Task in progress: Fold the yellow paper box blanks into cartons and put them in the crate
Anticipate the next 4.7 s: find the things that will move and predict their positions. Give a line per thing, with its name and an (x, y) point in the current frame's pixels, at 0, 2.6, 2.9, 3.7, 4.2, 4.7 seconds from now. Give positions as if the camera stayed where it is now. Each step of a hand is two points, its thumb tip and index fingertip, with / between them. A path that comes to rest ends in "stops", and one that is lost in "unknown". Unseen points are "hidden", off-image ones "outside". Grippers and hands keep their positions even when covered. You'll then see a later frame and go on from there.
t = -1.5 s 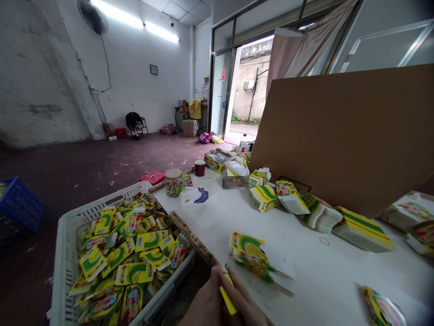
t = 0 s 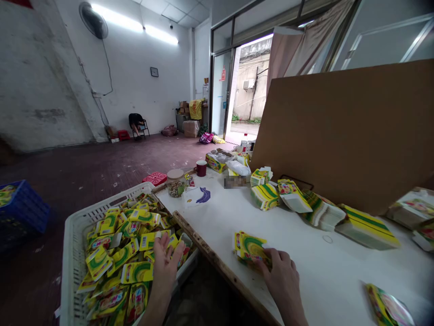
yellow paper carton: (254, 247) (253, 291) (233, 273) (195, 237) hidden hidden
left hand: (178, 239)/(162, 232) (239, 314)/(245, 286) unknown

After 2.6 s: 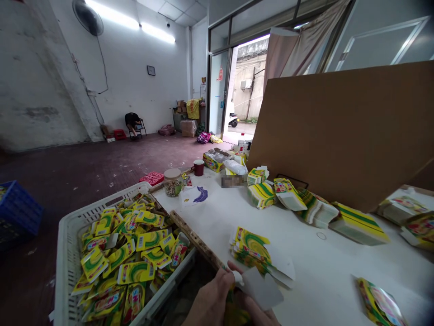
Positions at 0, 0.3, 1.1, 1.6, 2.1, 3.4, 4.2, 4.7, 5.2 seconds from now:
yellow paper carton: (250, 288) (231, 271) (192, 235) hidden hidden hidden hidden hidden hidden
yellow paper carton: hidden hidden hidden (252, 244) (253, 245) (204, 271) (226, 275) (235, 288) (231, 287)

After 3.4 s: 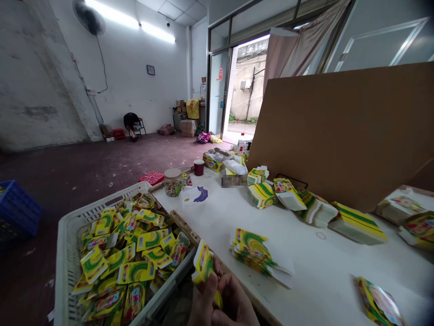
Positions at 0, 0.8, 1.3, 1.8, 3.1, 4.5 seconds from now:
yellow paper carton: (205, 270) (227, 274) (236, 287) (232, 286) hidden hidden
yellow paper carton: hidden hidden hidden hidden (253, 244) (227, 272)
left hand: (210, 272)/(218, 268) (205, 261)/(202, 238) (235, 316)/(231, 265) unknown
right hand: (221, 316)/(221, 295) (242, 288)/(233, 278) (249, 282)/(243, 260) (238, 291)/(229, 270) (259, 254)/(265, 248) (238, 283)/(230, 276)

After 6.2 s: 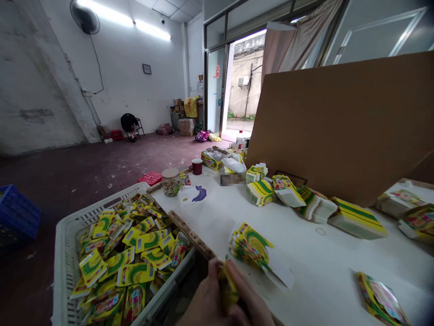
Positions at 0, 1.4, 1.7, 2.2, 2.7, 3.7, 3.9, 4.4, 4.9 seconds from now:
yellow paper carton: (227, 284) (223, 282) (142, 215) (128, 216) stops
yellow paper carton: hidden hidden (252, 241) (254, 240) (223, 271) (224, 269) (220, 271) (236, 284) (226, 290)
left hand: (237, 312)/(229, 264) (226, 293)/(218, 265) (170, 231)/(146, 224) (202, 256)/(195, 241) (220, 269)/(224, 257) (214, 258)/(218, 253) (226, 299)/(209, 240) (237, 317)/(232, 263) (236, 302)/(228, 264)
right hand: (233, 298)/(225, 271) (234, 281)/(234, 255) (260, 253)/(265, 249) (262, 253)/(267, 251) (229, 284)/(241, 290) (238, 279)/(236, 281) (235, 290)/(230, 277) unknown

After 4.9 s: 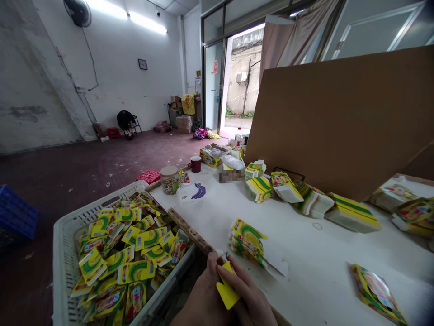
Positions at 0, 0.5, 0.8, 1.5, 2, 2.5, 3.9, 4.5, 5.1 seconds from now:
yellow paper carton: (228, 285) (227, 281) (178, 224) (119, 229) stops
yellow paper carton: hidden hidden (249, 233) (226, 250) (219, 264) (228, 258) (226, 258) (223, 262) (224, 279)
left hand: (237, 296)/(228, 259) (231, 303)/(225, 257) (183, 237)/(168, 229) (217, 268)/(220, 246) (210, 262)/(216, 248) (220, 261)/(224, 251) (221, 260)/(226, 259) (216, 255)/(221, 250) (226, 307)/(227, 272)
right hand: (230, 292)/(221, 269) (232, 297)/(224, 285) (249, 257)/(251, 242) (234, 268)/(244, 274) (223, 289)/(228, 277) (240, 268)/(234, 265) (236, 274)/(227, 266) (234, 274)/(234, 289) (248, 279)/(256, 255)

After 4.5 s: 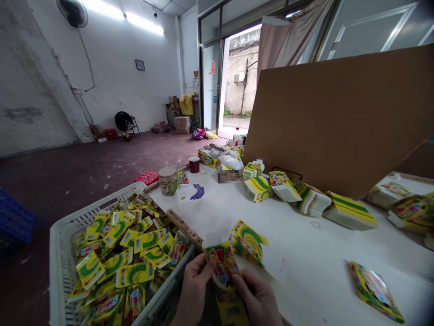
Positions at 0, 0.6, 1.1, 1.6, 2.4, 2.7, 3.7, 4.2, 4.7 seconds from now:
yellow paper carton: (222, 263) (223, 280) (243, 284) (229, 282) (221, 274) (171, 228) hidden hidden hidden
yellow paper carton: hidden hidden hidden hidden hidden (250, 238) (247, 242) (207, 271) (219, 263)
left hand: (215, 256)/(220, 251) (225, 308)/(226, 273) (237, 321)/(240, 275) (232, 303)/(227, 268) (218, 296)/(219, 262) (176, 243)/(175, 232) (223, 265)/(223, 256) (205, 258)/(218, 264) unknown
right hand: (233, 274)/(233, 290) (247, 279)/(254, 255) (240, 275)/(230, 256) (234, 288)/(232, 260) (226, 285)/(223, 262) (250, 254)/(254, 239) (252, 263)/(256, 263) (216, 305)/(221, 298) (222, 283)/(223, 283)

